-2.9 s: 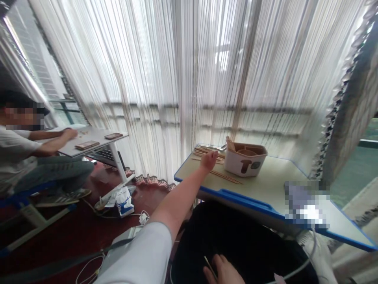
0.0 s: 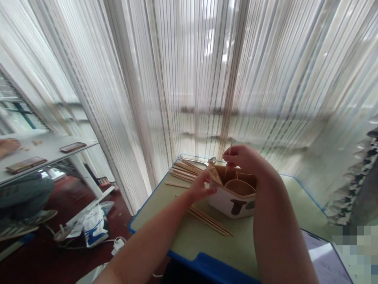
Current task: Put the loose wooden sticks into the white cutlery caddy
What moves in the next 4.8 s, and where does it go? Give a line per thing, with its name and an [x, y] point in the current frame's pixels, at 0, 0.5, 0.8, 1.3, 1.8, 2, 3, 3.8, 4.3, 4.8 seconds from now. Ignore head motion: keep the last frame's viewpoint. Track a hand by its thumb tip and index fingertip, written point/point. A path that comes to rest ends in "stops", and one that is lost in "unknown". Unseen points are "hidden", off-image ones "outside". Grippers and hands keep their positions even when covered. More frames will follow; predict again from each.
wooden stick: [226, 168] [229, 173] [222, 169] [216, 170] hidden hidden hidden hidden hidden hidden
wooden stick: hidden hidden hidden hidden hidden hidden [204, 215] [210, 216] [224, 207] [230, 208]
right hand: [223, 159]/[224, 161] [224, 163]/[224, 166] [222, 166]/[223, 171] [217, 163]/[213, 162] [216, 161]/[214, 158] [214, 162]/[211, 160] [216, 221]/[215, 219] [228, 214]/[227, 210] [245, 208]/[248, 204] [255, 211]/[257, 202]

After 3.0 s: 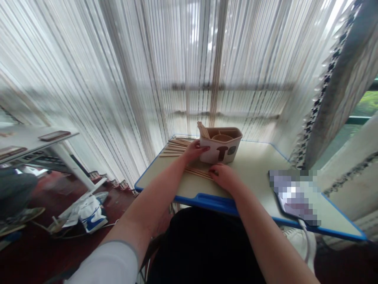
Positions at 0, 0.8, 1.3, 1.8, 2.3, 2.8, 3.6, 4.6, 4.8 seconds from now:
wooden stick: [200, 171] [205, 168] [215, 159] [220, 158] [221, 160] [256, 142] [226, 103] [210, 131] [210, 132]
right hand: [210, 172]/[209, 173] [219, 163]/[218, 162] [232, 155]/[234, 154] [239, 154]/[240, 149] [246, 156]/[243, 151] [239, 152]/[235, 153] [211, 123]/[212, 126] [212, 129]/[212, 131] [210, 128]/[207, 130]

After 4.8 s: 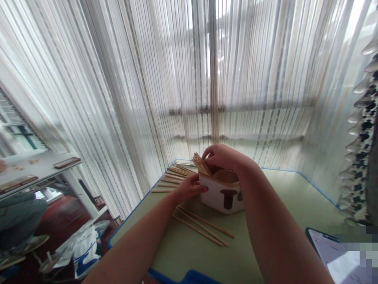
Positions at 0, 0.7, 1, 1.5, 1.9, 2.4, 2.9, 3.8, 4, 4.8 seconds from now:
wooden stick: [207, 166] [205, 163] [205, 163] [207, 161] [212, 143] [227, 141] [230, 143] [218, 155] [217, 156] [211, 166]
left hand: [207, 190]/[208, 180] [208, 190]/[209, 179] [208, 190]/[209, 178] [208, 191]/[210, 178] [208, 191]/[210, 179] [208, 190]/[209, 180] [208, 191]/[209, 180] [207, 190]/[209, 179] [208, 190]/[209, 180] [216, 201]/[213, 180]
right hand: [206, 161]/[204, 162] [199, 154]/[193, 150] [199, 154]/[193, 153] [204, 149]/[199, 149] [220, 121]/[217, 121] [244, 110]/[240, 109] [249, 112]/[248, 108] [215, 143]/[213, 139] [214, 143]/[211, 141] [210, 159]/[200, 159]

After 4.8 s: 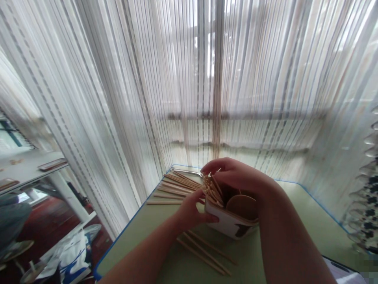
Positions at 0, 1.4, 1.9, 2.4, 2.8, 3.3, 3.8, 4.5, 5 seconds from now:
wooden stick: [216, 185] [239, 162] [227, 171] [283, 138] [220, 157] [207, 166] [203, 175] hidden hidden
wooden stick: [212, 247] [212, 247] [212, 247] [212, 247] [212, 247] [212, 247] [212, 247] [212, 247] [198, 241]
left hand: [218, 223]/[215, 196] [206, 206]/[206, 190] [204, 202]/[203, 188] [204, 203]/[204, 189] [205, 204]/[206, 188] [206, 204]/[205, 188] [203, 195]/[197, 182] [187, 181]/[188, 173] [167, 190]/[165, 179]
right hand: [215, 178]/[202, 175] [268, 135]/[260, 132] [240, 165]/[236, 162] [239, 140]/[231, 158] [206, 173]/[214, 179] [205, 169]/[207, 170] [205, 167]/[200, 163] [222, 244]/[208, 230] [238, 259]/[234, 254]

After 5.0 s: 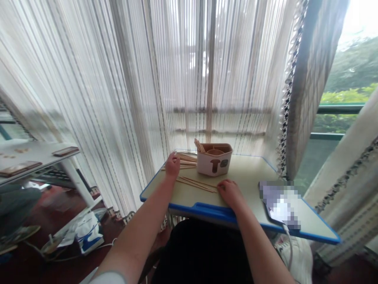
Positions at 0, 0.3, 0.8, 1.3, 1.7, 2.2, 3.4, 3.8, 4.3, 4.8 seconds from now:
wooden stick: [198, 183] [213, 177] [217, 182] [222, 181] [226, 177] [213, 128] [202, 148] hidden hidden hidden
wooden stick: [197, 185] [197, 185] [197, 185] [197, 185] [197, 185] [197, 185] [197, 185] [197, 185] [203, 185] [219, 167]
left hand: [178, 157]/[176, 152] [177, 161]/[175, 157] [177, 162]/[176, 159] [189, 152]/[187, 148] [197, 157]/[193, 150] [203, 160]/[198, 152] [201, 159]/[197, 153] [195, 158]/[193, 153] [196, 162]/[195, 157] [193, 162]/[194, 160]
right hand: [220, 185]/[218, 186] [234, 176]/[233, 175] [237, 175]/[238, 175] [242, 175]/[243, 174] [251, 172]/[252, 172] [224, 112]/[223, 109] [206, 137]/[201, 137] [215, 152]/[213, 152] [218, 182]/[216, 184] [241, 162]/[243, 160]

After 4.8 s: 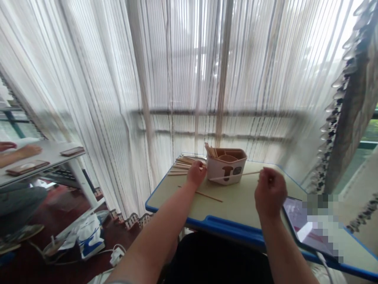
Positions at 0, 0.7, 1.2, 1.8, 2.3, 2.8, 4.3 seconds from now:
wooden stick: [236, 176] [230, 123] [218, 147] [213, 149] [212, 150] hidden hidden
wooden stick: [201, 194] [201, 194] [201, 194] [201, 194] [201, 194] [201, 194] [244, 170]
left hand: [203, 167]/[203, 166] [205, 166]/[206, 162] [204, 166]/[204, 161] [205, 166]/[205, 161] [205, 167]/[205, 162] [202, 164]/[202, 160] [193, 183]/[193, 180]
right hand: [264, 172]/[264, 169] [246, 109]/[243, 106] [218, 139]/[215, 139] [217, 142]/[212, 137] [213, 146]/[209, 146] [234, 140]/[227, 138] [276, 165]/[274, 160]

